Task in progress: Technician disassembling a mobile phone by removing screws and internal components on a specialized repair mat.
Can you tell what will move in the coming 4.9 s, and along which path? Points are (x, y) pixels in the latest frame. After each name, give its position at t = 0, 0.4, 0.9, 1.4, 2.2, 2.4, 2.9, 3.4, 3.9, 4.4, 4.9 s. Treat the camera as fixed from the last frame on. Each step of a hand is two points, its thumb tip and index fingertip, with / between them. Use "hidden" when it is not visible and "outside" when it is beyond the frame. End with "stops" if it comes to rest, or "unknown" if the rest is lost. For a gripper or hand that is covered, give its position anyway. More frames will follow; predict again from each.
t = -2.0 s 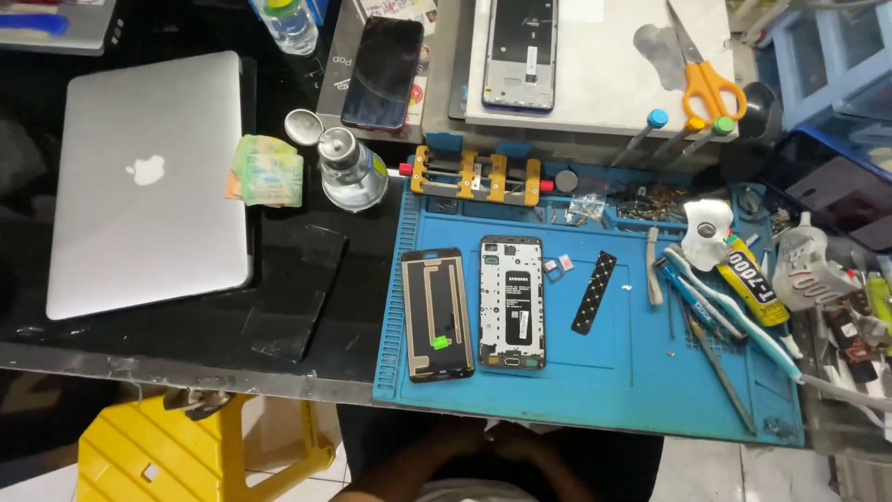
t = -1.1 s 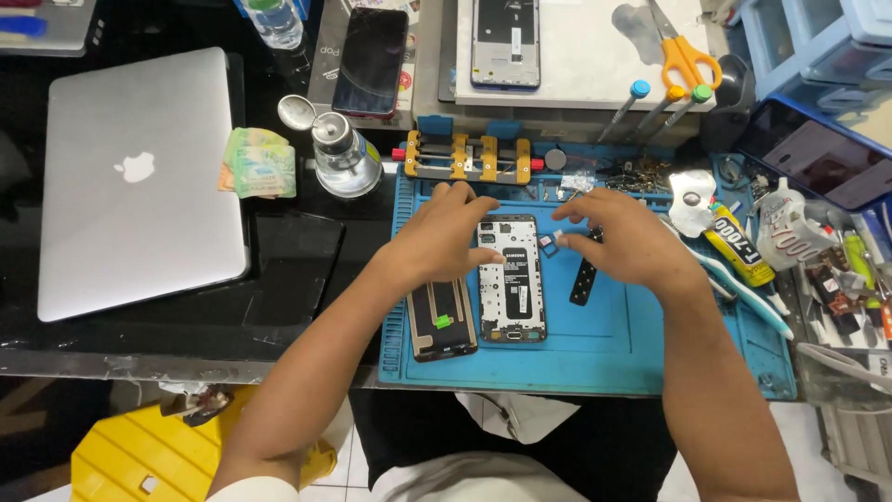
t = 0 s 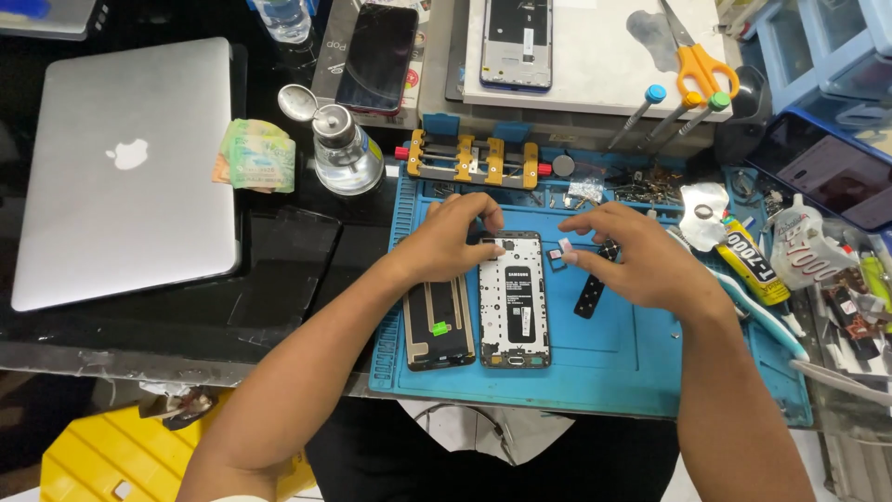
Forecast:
blue precision screwdriver: (695, 279) (695, 279) (695, 279) (679, 257) (656, 259) (672, 244) (619, 170) (579, 198) (573, 197) stops
left hand: (499, 266)/(501, 227) (498, 221)/(502, 208) (492, 219)/(498, 207) (502, 246)/(506, 222) (501, 251)/(506, 232) (500, 250)/(505, 230) (500, 248)/(506, 232) (496, 240)/(506, 234) stops
right hand: (572, 256)/(560, 230) (564, 309)/(542, 294) (570, 412)/(554, 374) (667, 278)/(675, 252) (670, 273)/(672, 257) (676, 267)/(678, 249) (612, 181)/(673, 114) (562, 211)/(611, 149) (558, 207)/(597, 151) stops

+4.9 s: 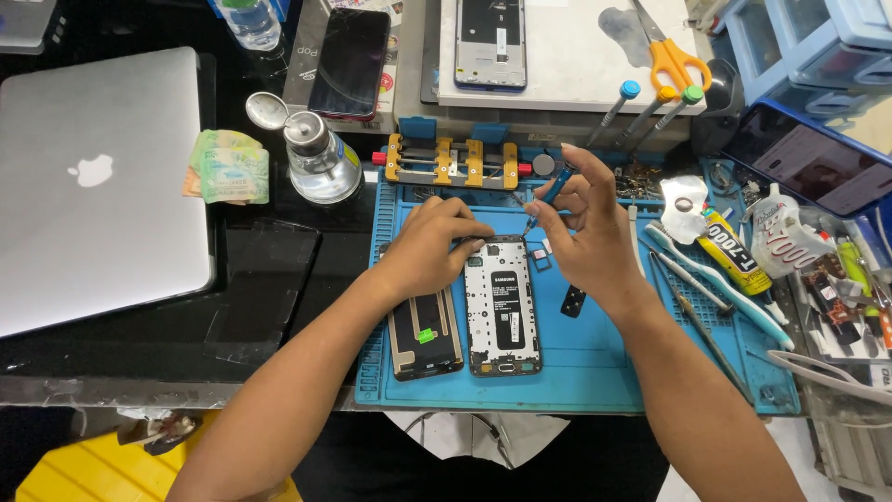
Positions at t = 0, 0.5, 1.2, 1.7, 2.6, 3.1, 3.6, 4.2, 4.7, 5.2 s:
opened Samsung phone body: (502, 307) (508, 312) (536, 311) (542, 316) (549, 336) stops
blue precision screwdriver: (551, 195) (540, 200) (533, 204) (528, 218) (524, 256) (518, 257) (512, 257) (515, 250) (509, 262) (508, 265)
left hand: (477, 243)/(489, 239) (479, 250)/(487, 244) (486, 315)/(495, 243) (477, 329)/(496, 252) (476, 360)/(494, 280) (475, 360)/(493, 283) stops
right hand: (536, 207)/(570, 149) (533, 216)/(559, 158) (529, 212)/(546, 161) (525, 224)/(541, 173) (507, 268)/(562, 266) (496, 276)/(557, 269) (501, 273)/(518, 260) (502, 274)/(516, 254) (502, 252)/(528, 251) (507, 254)/(525, 253)

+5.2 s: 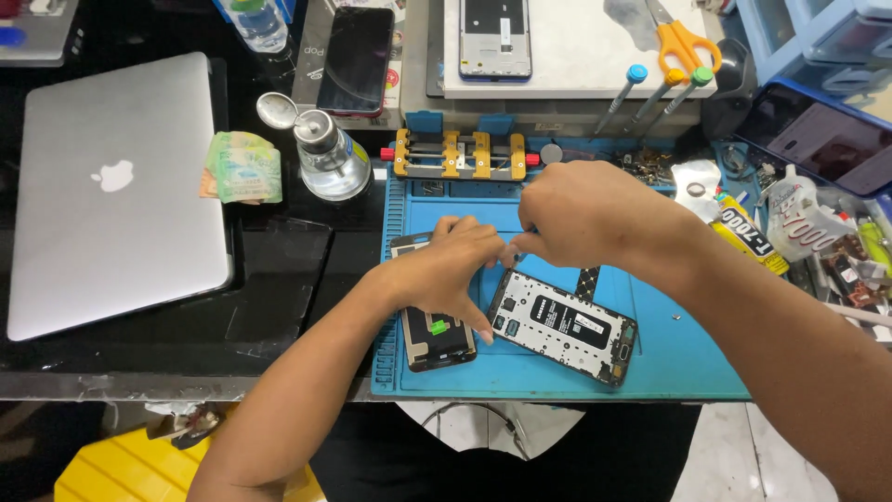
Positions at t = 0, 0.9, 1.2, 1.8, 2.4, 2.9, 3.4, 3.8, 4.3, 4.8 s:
left hand: (485, 343)/(498, 271) (490, 342)/(494, 271) (490, 344)/(499, 271) (488, 343)/(502, 270) (487, 346)/(506, 270) (485, 347)/(504, 270) (486, 346)/(505, 268) (495, 336)/(501, 273) (498, 261)/(512, 268) (498, 261)/(512, 268)
right hand: (518, 243)/(536, 242) (516, 253)/(526, 239) (521, 255)/(528, 242) (523, 259)/(538, 244) (518, 254)/(533, 249) (523, 260)/(538, 247) (518, 260)/(545, 249) (535, 263)/(515, 253) (541, 259)/(525, 251) (536, 257)/(533, 252)

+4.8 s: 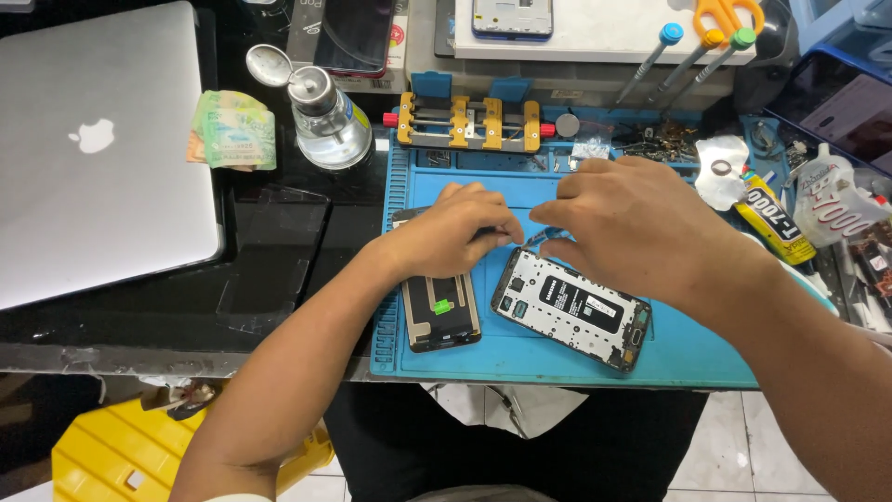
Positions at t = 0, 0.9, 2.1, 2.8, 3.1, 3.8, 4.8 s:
blue precision screwdriver: (546, 234) (588, 200) (610, 192) (589, 207) (587, 183) (578, 216) (567, 224)
left hand: (506, 241)/(521, 249) (507, 237)/(510, 248) (496, 204)/(501, 209) (537, 223)/(551, 203) (552, 235)/(555, 226) (512, 172)/(515, 176) (526, 184)/(528, 187)
right hand: (548, 237)/(545, 232) (588, 214)/(584, 196) (604, 198)/(609, 184) (584, 218)/(590, 192) (566, 206)/(605, 129) (551, 243)/(575, 182) (548, 227)/(546, 209)

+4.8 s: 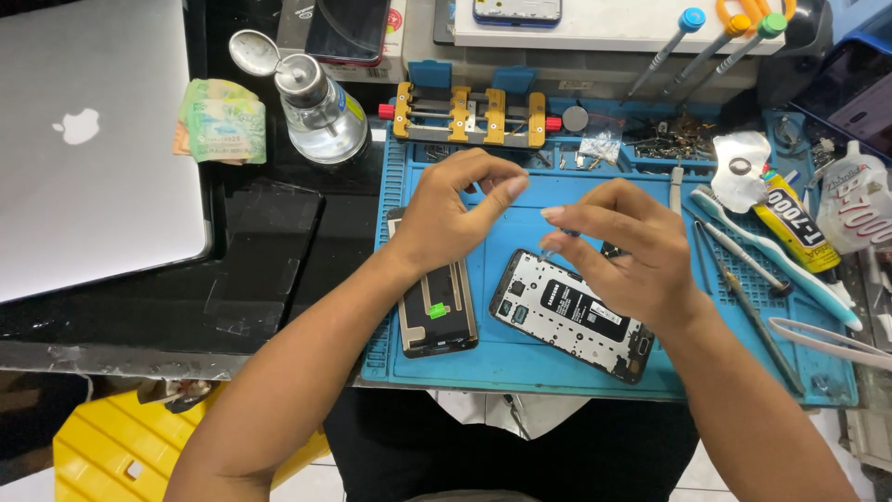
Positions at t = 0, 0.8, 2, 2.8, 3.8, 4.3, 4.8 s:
left hand: (525, 186)/(527, 189) (496, 332)/(521, 257) stops
right hand: (547, 234)/(546, 215) (546, 230)/(543, 202) (554, 231)/(548, 203) (555, 237)/(550, 197) (560, 236)/(566, 183) (561, 237)/(566, 189) (563, 236)/(571, 182)

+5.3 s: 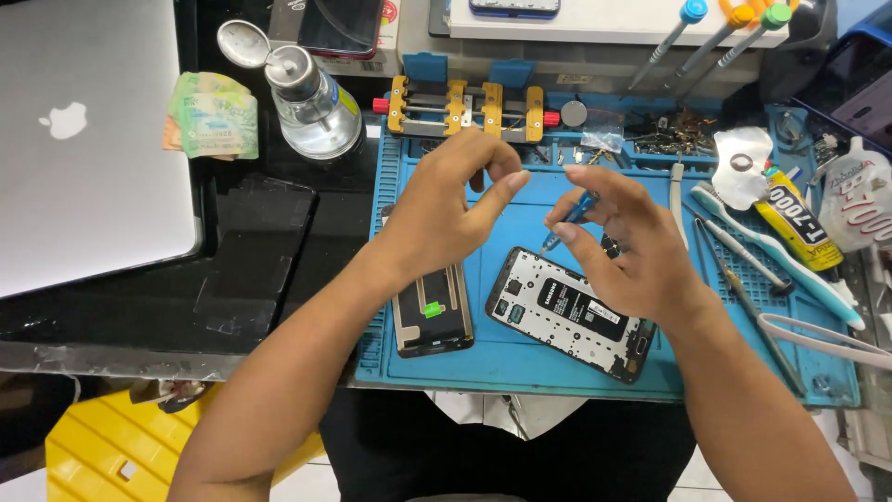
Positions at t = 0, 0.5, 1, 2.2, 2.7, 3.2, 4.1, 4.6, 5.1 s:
blue precision screwdriver: (573, 216) (572, 216) (571, 223) (571, 225) (574, 221) (596, 205) (635, 182) (611, 213) (602, 222)
left hand: (527, 180)/(518, 184) (527, 218)/(519, 211) (518, 231)/(521, 223) (514, 246)/(527, 239) (513, 245)/(525, 240) (527, 254)/(531, 247) (495, 208)/(507, 203) (499, 203)/(509, 195) (499, 201)/(503, 196)
right hand: (556, 236)/(567, 181) (556, 237)/(566, 183) (562, 233)/(570, 183) (567, 232)/(573, 176) (574, 230)/(582, 170) (596, 219)/(623, 153) (631, 183)/(680, 127) (599, 209)/(630, 154) (594, 227)/(603, 175)

